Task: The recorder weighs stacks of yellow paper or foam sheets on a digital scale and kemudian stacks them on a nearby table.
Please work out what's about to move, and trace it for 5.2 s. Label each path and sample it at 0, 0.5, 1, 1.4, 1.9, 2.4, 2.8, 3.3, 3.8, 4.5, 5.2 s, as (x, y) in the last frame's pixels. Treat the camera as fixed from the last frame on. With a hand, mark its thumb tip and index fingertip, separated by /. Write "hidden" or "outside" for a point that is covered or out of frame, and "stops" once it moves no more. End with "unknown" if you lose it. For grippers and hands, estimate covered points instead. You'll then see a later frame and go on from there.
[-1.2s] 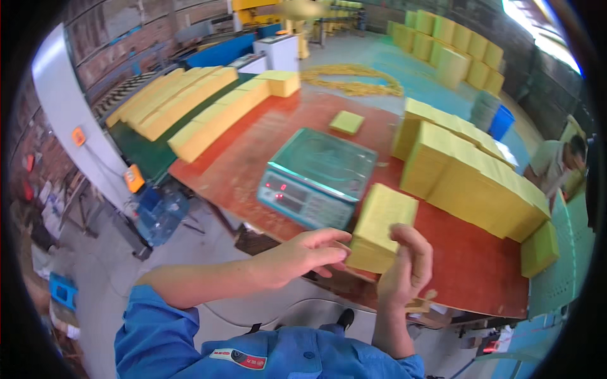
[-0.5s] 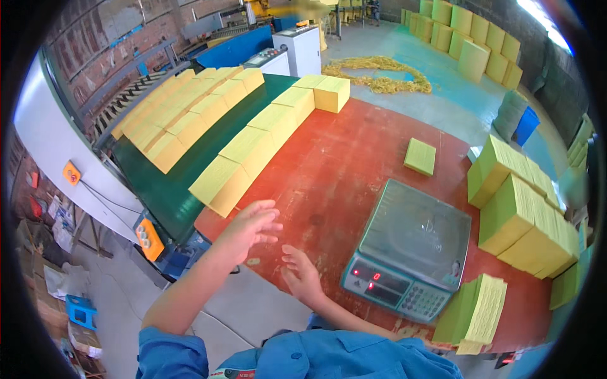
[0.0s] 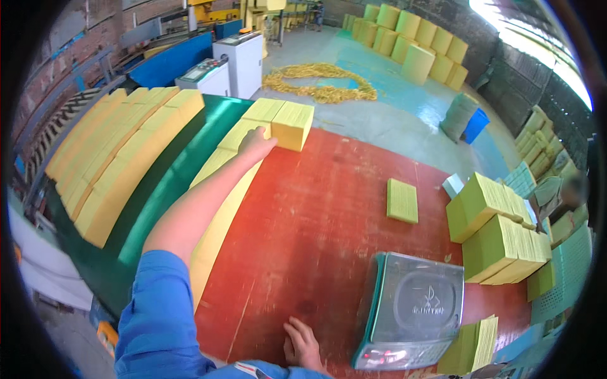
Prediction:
stack of yellow paper sheets: (293, 125) (293, 126) (306, 186) (298, 326) (299, 374) (412, 312) (440, 290) (429, 311) (432, 320) stops
stack of yellow paper sheets: (198, 275) (198, 275) (198, 275) (198, 275) (198, 275) (198, 275) (198, 275) (179, 267) (280, 368) (268, 378) (474, 273)
left hand: (278, 142)/(264, 131) (312, 117)/(303, 102) (333, 190)/(326, 161) (328, 340)/(326, 304) outside/(288, 364) (372, 317)/(402, 305) (389, 313)/(417, 310) (164, 248)/(143, 245) (274, 362)/(269, 341) outside/(257, 375) (493, 275)/(473, 257)
right hand: (287, 340)/(287, 325) (275, 344)/(283, 330) (286, 336)/(289, 322) outside/(283, 377) outside (404, 370)/(448, 342) (439, 319)/(459, 292) (423, 355)/(435, 338) (301, 373)/(305, 351) outside/(302, 374) (494, 268)/(478, 268)

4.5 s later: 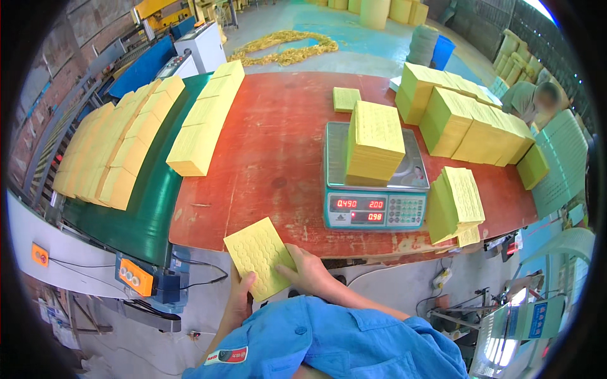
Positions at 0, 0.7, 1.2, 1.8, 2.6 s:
stack of yellow paper sheets: (374, 142) (374, 142) (374, 142) (369, 161) (373, 146)
stack of yellow paper sheets: (260, 258) (377, 95) (376, 107) (374, 111) (375, 100)
left hand: (242, 269)/(249, 254) (367, 71)/(367, 82) (370, 86)/(365, 97) (344, 108)/(355, 114) (286, 227)/(298, 225)
right hand: (280, 267)/(287, 244) (409, 97)/(396, 103) (403, 111)/(393, 115) (406, 125)/(392, 121) (409, 238)/(402, 230)

